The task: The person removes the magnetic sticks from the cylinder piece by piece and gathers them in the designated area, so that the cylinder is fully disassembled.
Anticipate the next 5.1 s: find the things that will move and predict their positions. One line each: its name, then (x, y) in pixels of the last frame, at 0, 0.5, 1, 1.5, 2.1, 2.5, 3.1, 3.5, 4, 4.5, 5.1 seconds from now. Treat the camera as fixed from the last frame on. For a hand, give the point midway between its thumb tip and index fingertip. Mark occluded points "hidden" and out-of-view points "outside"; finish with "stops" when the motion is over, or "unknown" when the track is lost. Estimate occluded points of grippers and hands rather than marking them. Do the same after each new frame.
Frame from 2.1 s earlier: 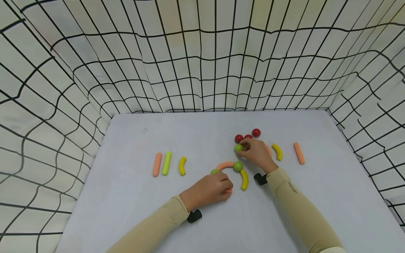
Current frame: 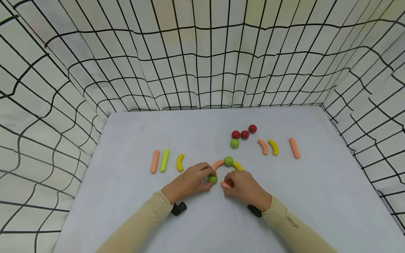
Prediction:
green ball: (213, 179) (214, 180) (215, 181) (216, 181) (216, 182) (220, 184) (225, 186) (228, 185) (230, 179) (233, 162) (229, 152)
green ball: (228, 161) (228, 161) (228, 161) (228, 161) (228, 161) (228, 161) (221, 161) (212, 164) (206, 167) hidden hidden
curved pink stick: (218, 164) (218, 164) (218, 164) (218, 164) (218, 168) (219, 170) (220, 178) (221, 185) (222, 184) (223, 184) (218, 182)
curved pink stick: (225, 186) (243, 176) (265, 165) (267, 162) (268, 164) stops
curved yellow stick: (238, 166) (238, 166) (238, 166) (238, 166) (238, 166) (239, 163) (233, 160) (222, 158) (213, 158) stops
left hand: (205, 179) (207, 179) (209, 181) (210, 181) (210, 170) (211, 174) (211, 179) (213, 181) (213, 180) (213, 181) (208, 177)
right hand: (218, 186) (235, 176) (257, 164) (259, 161) (238, 167) (218, 180) (216, 186) (219, 184) (222, 178) (224, 162) (220, 151)

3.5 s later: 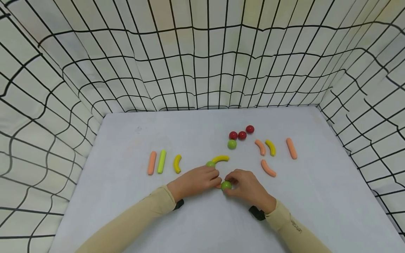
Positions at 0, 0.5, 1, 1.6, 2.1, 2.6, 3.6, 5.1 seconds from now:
green ball: (226, 186) (228, 180) (231, 163) (226, 153) (217, 145) stops
green ball: (210, 165) (204, 169) hidden hidden (206, 173) (205, 175) (208, 179) (211, 179)
curved pink stick: (218, 186) (220, 185) (221, 185) (216, 184) (216, 184) (216, 184) (216, 184) (248, 175)
curved yellow stick: (220, 159) (210, 159) (211, 159) (211, 159) (211, 159) (208, 160) (206, 161) (203, 162)
left hand: (210, 183) (211, 182) (211, 182) (206, 178) (199, 175) (198, 176) (200, 179) (205, 179)
right hand: (217, 186) (220, 179) (222, 163) (218, 152) (208, 146) (207, 143) (211, 163) (239, 177)

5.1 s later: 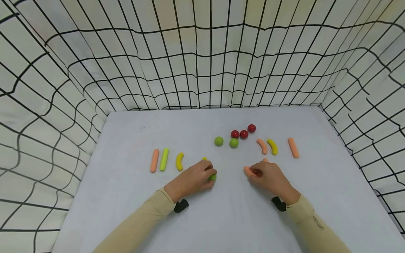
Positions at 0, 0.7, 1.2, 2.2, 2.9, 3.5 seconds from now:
green ball: (213, 177) (220, 178) (217, 179) (217, 180) (226, 153) (224, 150)
curved pink stick: (249, 173) (259, 171) (260, 172) (261, 174) hidden hidden
curved yellow stick: (204, 160) (207, 162) (209, 176) (211, 178) (206, 176) (195, 157)
left hand: (206, 177) (214, 178) (207, 176) (203, 175) (197, 174) (188, 169)
right hand: (240, 175) (251, 173) (233, 174) (209, 179) (218, 154) (216, 151)

